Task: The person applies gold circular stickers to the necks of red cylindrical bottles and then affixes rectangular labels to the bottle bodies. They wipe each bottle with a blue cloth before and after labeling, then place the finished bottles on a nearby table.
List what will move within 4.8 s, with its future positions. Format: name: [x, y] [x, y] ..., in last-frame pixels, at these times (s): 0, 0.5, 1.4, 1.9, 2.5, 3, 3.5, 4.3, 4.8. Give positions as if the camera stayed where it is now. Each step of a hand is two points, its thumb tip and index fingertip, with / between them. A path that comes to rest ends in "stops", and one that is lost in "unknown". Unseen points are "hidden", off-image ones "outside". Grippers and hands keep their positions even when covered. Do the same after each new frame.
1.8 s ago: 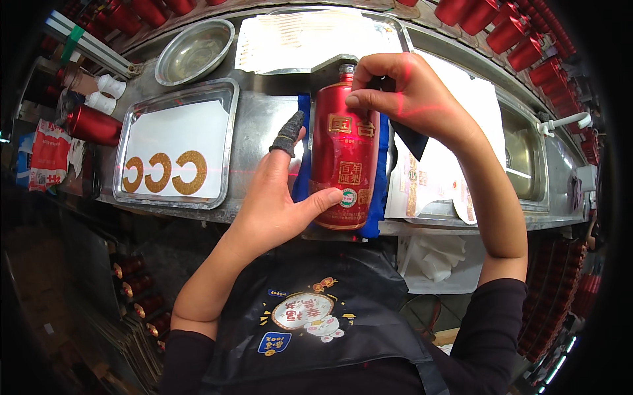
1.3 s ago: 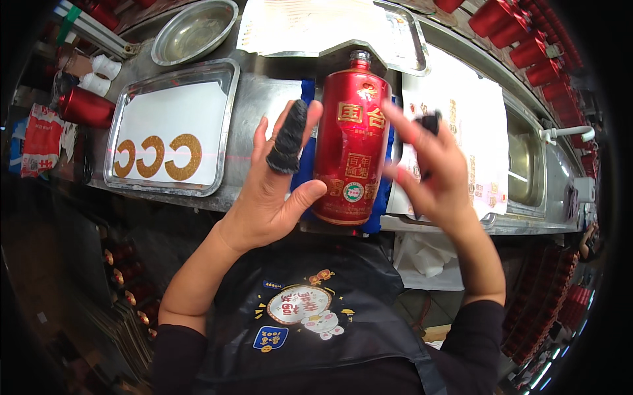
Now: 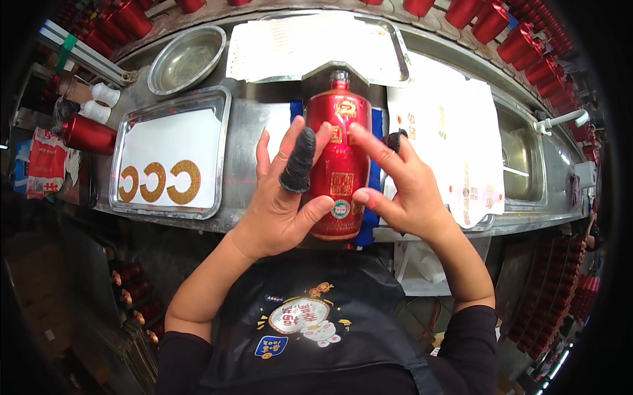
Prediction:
dark blue squeegee: [396, 142] [392, 130] [391, 138] [385, 161] [385, 158] [391, 152] [389, 151] [389, 131] [379, 127]
left hand: [332, 205]/[323, 135] [340, 195]/[332, 132] [338, 188]/[327, 125] [335, 221]/[328, 154] [332, 167]/[291, 111] [330, 161]/[288, 102] [325, 154]/[284, 97] [321, 133]/[312, 123] [330, 135]/[313, 130]
right hand: [358, 201]/[359, 134] [352, 182]/[351, 119] [351, 184]/[355, 119] [348, 217]/[349, 146] [348, 212]/[352, 142] [351, 203]/[364, 129] [349, 203]/[355, 132] [357, 146]/[379, 112] [346, 135]/[369, 109]

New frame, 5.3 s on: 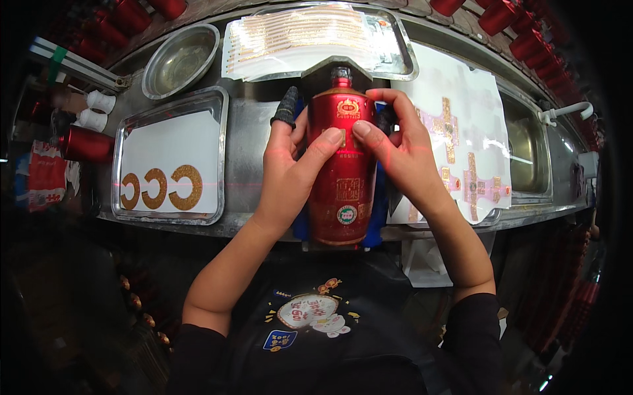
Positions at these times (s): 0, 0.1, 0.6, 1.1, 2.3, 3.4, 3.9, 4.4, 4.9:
dark blue squeegee: [384, 117] [385, 119] [382, 184] [385, 181] [384, 184] [383, 186] [383, 186] [367, 223] [347, 76]
left hand: [334, 129]/[318, 120] [335, 130]/[318, 120] [327, 218]/[300, 151] [320, 209]/[299, 155] [322, 232]/[293, 162] [325, 224]/[296, 165] [322, 224]/[295, 168] [332, 234]/[302, 169] [336, 236]/[305, 170]
right hand: [354, 128]/[370, 102] [355, 127]/[369, 99] [363, 219]/[377, 162] [367, 209]/[377, 157] [365, 225]/[380, 158] [375, 213]/[381, 156] [376, 214]/[379, 163] [367, 224]/[373, 203] [342, 86]/[336, 61]

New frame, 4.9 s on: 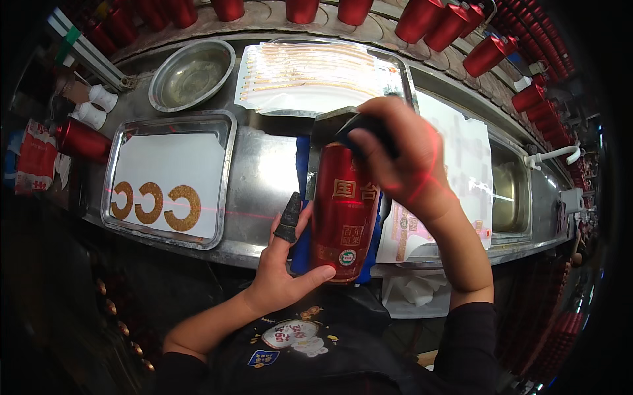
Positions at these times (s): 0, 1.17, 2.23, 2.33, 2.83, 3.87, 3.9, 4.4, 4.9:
red bottle with gold labels: [346, 205] [341, 204] [328, 200] [330, 200] [346, 205] [346, 207] [346, 206] [345, 203] [339, 204]
dark blue squeegee: [364, 131] [350, 288] [386, 246] [377, 257] [389, 250] [336, 295] [353, 285] [352, 242] [399, 152]
left hand: [331, 272]/[306, 208] [300, 258]/[290, 199] [318, 263]/[318, 200] [326, 268]/[315, 197] [341, 268]/[333, 217] [338, 264]/[320, 203] [338, 265]/[319, 202] [338, 272]/[311, 206] [332, 277]/[302, 203]
right hand: [357, 139]/[357, 116] [355, 297]/[359, 293] [381, 242]/[391, 243] [382, 242]/[392, 241] [377, 249]/[390, 249] [347, 286]/[345, 285] [346, 290]/[344, 291] [342, 245]/[352, 236] [379, 176]/[390, 168]

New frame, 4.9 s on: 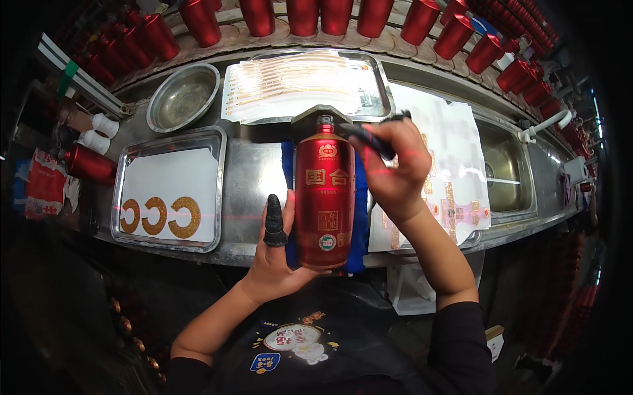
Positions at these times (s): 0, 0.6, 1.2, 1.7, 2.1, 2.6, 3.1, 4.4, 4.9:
red bottle with gold labels: [324, 197] [322, 198] [322, 196] [362, 173] [321, 225] [207, 393] outside stops
dark blue squeegee: [367, 138] [353, 224] [383, 224] [403, 211] hidden hidden hidden hidden hidden
left hand: [327, 269]/[289, 200] [315, 263]/[302, 200] [328, 272]/[326, 241] [336, 114]/[324, 122] [251, 174]/[245, 169] [209, 392]/outside outside [176, 364]/[173, 370] [150, 330]/[144, 336]
right hand: [353, 165]/[360, 154] [339, 290]/[343, 297] [374, 231]/[385, 232] [390, 226]/[397, 189] [333, 282]/[323, 249] [310, 208]/[307, 198] [310, 202]/[307, 186] [274, 274]/[266, 265] [285, 266]/[263, 261]

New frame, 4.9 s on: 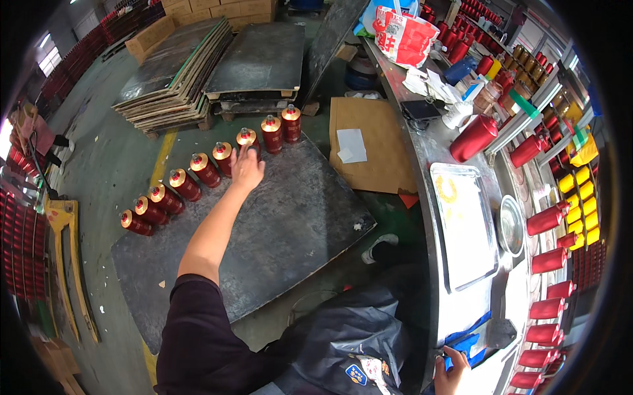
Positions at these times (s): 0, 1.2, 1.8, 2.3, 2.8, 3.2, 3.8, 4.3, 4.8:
dark blue squeegee: hidden hidden [490, 335] [483, 358] [475, 376] [465, 386] [466, 389] outside outside
plain red bottle: [474, 138] [497, 176] [518, 301] [518, 334] stops
left hand: [261, 163]/[251, 151] [496, 135]/[480, 129] [519, 288]/[515, 266] [509, 325]/[517, 288] [556, 236]/[549, 221] [558, 253]/[551, 241] [519, 197]/[508, 189] [536, 174]/[528, 161] [546, 203]/[536, 189]
right hand: [441, 354]/[446, 340] [472, 357]/[477, 351] [467, 334]/[497, 320] [465, 361]/[481, 344] [469, 379]/[479, 372] [462, 388]/[469, 380] [463, 390]/[469, 382] outside outside

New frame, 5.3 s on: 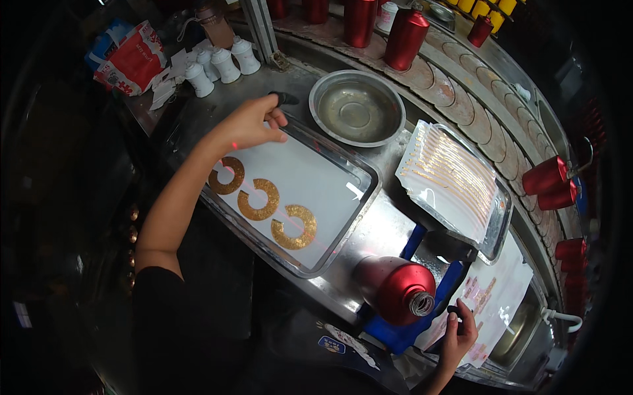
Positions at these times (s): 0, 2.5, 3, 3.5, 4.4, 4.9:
dark blue squeegee: [455, 314] [214, 334] [223, 340] [235, 332] [244, 364] [241, 378]
bunch of printed decal sheets: hidden [271, 368] [277, 369] [282, 372] [303, 384] [312, 390]
right hand: [453, 317]/[462, 302] [219, 344]/[217, 341] [239, 349]/[245, 355] [249, 341]/[253, 352] [263, 376]/[266, 377] [259, 385]/[278, 389]

